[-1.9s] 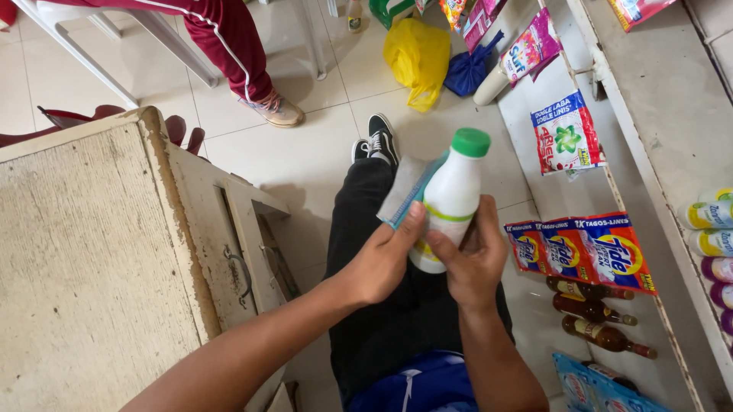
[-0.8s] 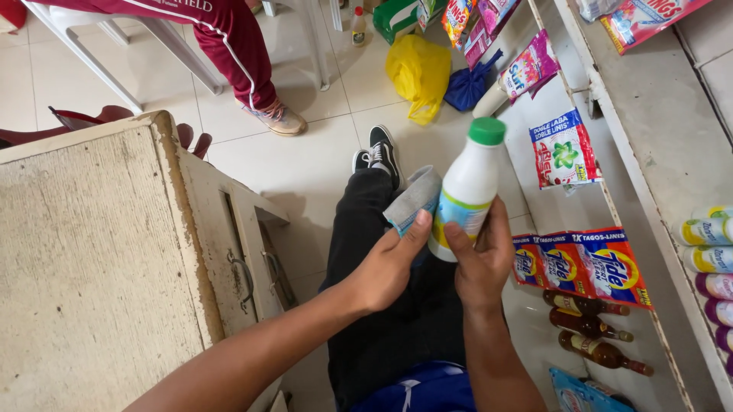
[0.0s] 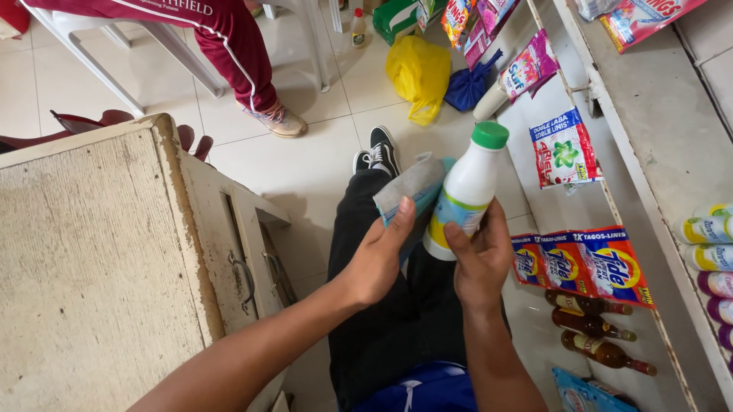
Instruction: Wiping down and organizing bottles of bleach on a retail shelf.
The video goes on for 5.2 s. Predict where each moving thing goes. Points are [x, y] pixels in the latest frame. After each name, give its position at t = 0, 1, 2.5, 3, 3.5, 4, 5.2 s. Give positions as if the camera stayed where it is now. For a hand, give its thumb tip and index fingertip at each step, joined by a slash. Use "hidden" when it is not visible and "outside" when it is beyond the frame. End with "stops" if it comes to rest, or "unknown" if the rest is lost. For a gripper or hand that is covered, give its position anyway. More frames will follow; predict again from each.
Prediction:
white bleach bottle with green cap: [465, 192] [439, 203] [459, 183] [442, 199] [451, 196] [448, 191] [463, 196]
left hand: [421, 189]/[450, 201] [418, 186]/[443, 206] [425, 194]/[454, 216] [411, 180]/[442, 198] [409, 171]/[435, 185] [409, 177]/[434, 186] [421, 197]/[446, 205]
right hand: [443, 226]/[478, 188] [411, 244]/[461, 195] [440, 229]/[474, 186] [410, 241]/[447, 200] [413, 237]/[448, 205] [414, 231]/[453, 192] [431, 233]/[474, 193]

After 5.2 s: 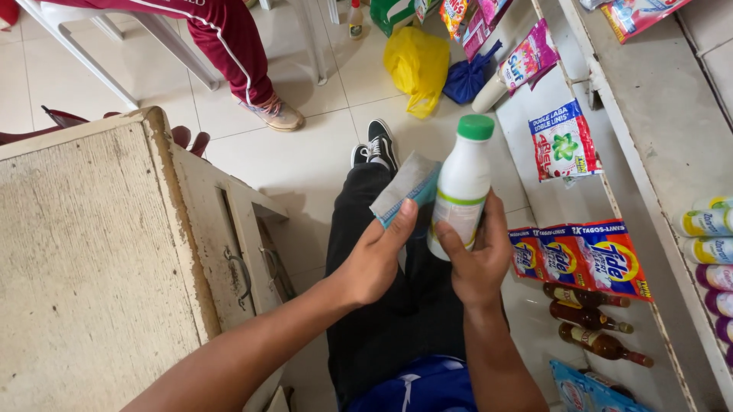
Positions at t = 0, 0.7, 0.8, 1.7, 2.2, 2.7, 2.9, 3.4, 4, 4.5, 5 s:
white bleach bottle with green cap: [462, 189] [455, 200] [451, 201] [459, 196] [480, 192] [453, 196] [453, 188] [464, 185] [624, 182] outside [715, 149]
gray and teal cleaning cloth: [407, 191] [403, 194] [401, 187] [405, 192] [415, 206] [404, 193] [401, 186] [411, 193] [427, 212] [418, 207] [416, 209]
left hand: [419, 191]/[444, 199] [419, 191]/[455, 204] [413, 188]/[450, 199] [418, 195]/[448, 200] [439, 208]/[462, 234] [427, 192]/[450, 208] [421, 189]/[447, 189] [428, 195]/[450, 232] [405, 212]/[415, 229] [396, 189]/[382, 215] [399, 188]/[380, 218]
right hand: [430, 227]/[473, 187] [415, 241]/[461, 197] [411, 242]/[456, 195] [429, 228]/[476, 188] [481, 222]/[506, 183] [428, 227]/[475, 184] [444, 219]/[462, 182] [478, 204]/[468, 183] [588, 201]/[642, 165] [732, 146]/outside [697, 146]/outside

